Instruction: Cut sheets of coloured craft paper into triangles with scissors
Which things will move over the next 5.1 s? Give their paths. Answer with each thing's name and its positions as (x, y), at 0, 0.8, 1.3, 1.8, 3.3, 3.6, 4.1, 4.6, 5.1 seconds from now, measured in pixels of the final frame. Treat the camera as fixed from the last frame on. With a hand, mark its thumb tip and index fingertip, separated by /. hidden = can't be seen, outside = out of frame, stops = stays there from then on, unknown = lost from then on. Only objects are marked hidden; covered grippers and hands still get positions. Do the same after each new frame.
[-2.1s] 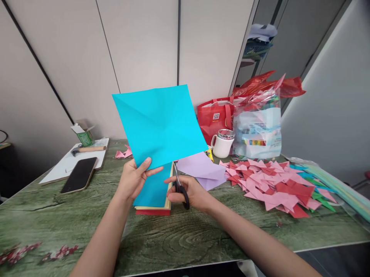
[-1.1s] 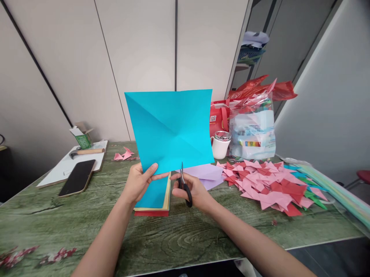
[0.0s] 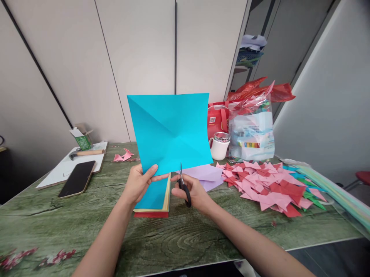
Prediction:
creased turquoise paper sheet: (172, 133) (172, 133) (171, 133) (172, 134) (174, 137) (173, 138) (173, 138) (174, 137) (169, 141)

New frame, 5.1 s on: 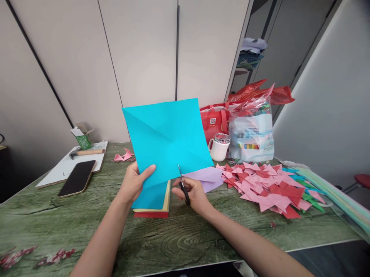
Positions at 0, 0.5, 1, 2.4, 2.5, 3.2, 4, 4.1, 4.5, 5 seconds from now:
creased turquoise paper sheet: (170, 141) (172, 145) (172, 144) (172, 145) (172, 145) (170, 146) (159, 146) (161, 147) (160, 148) (164, 148)
left hand: (156, 167)/(156, 160) (157, 167)/(158, 158) (157, 167)/(160, 160) (158, 167)/(159, 160) (157, 167)/(158, 160) (155, 167)/(156, 161) (147, 159)/(145, 153) (147, 160)/(146, 154) (145, 160)/(145, 153) (149, 161)/(149, 156)
right hand: (172, 191)/(175, 188) (171, 194)/(180, 187) (172, 193)/(178, 188) (172, 192)/(177, 189) (172, 191)/(178, 189) (172, 189)/(175, 190) (172, 200)/(174, 191) (173, 200)/(173, 188) (172, 196)/(169, 177) (173, 195)/(170, 177)

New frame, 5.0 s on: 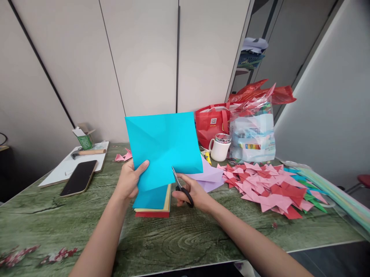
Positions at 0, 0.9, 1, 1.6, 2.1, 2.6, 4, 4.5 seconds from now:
creased turquoise paper sheet: (165, 148) (173, 152) (172, 153) (172, 152) (173, 152) (174, 151) (174, 152) (176, 154)
left hand: (150, 161)/(150, 156) (159, 166)/(159, 160) stops
right hand: (174, 195)/(171, 177) (174, 194)/(174, 185) (174, 194)/(174, 186) (173, 192)/(175, 186) (173, 192)/(176, 186) (173, 195)/(176, 186) (174, 194)/(178, 187) (173, 195)/(176, 184)

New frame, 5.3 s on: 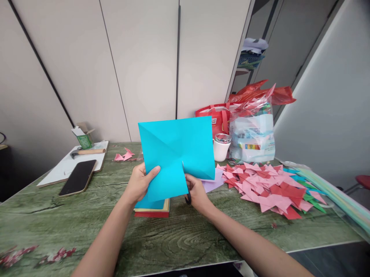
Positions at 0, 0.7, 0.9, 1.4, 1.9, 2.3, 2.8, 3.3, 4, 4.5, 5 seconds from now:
creased turquoise paper sheet: (177, 155) (178, 155) (176, 155) (175, 156) (168, 163) (168, 165) (169, 165) (169, 165) (169, 164) (173, 164) (173, 164)

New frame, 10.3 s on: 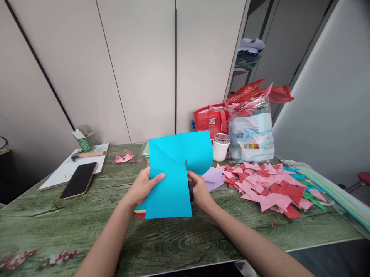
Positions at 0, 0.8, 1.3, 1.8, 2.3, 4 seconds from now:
creased turquoise paper sheet: (177, 168) (176, 168) (176, 168) (174, 169) (174, 168) (146, 134)
black-handled scissors: (190, 184) (190, 183) (190, 183) (190, 183) (190, 183) (181, 185)
left hand: (165, 174)/(168, 166) (166, 174)/(168, 166) (166, 174)/(168, 165) (166, 174)/(168, 166) (166, 174)/(168, 167) (135, 112)/(129, 125)

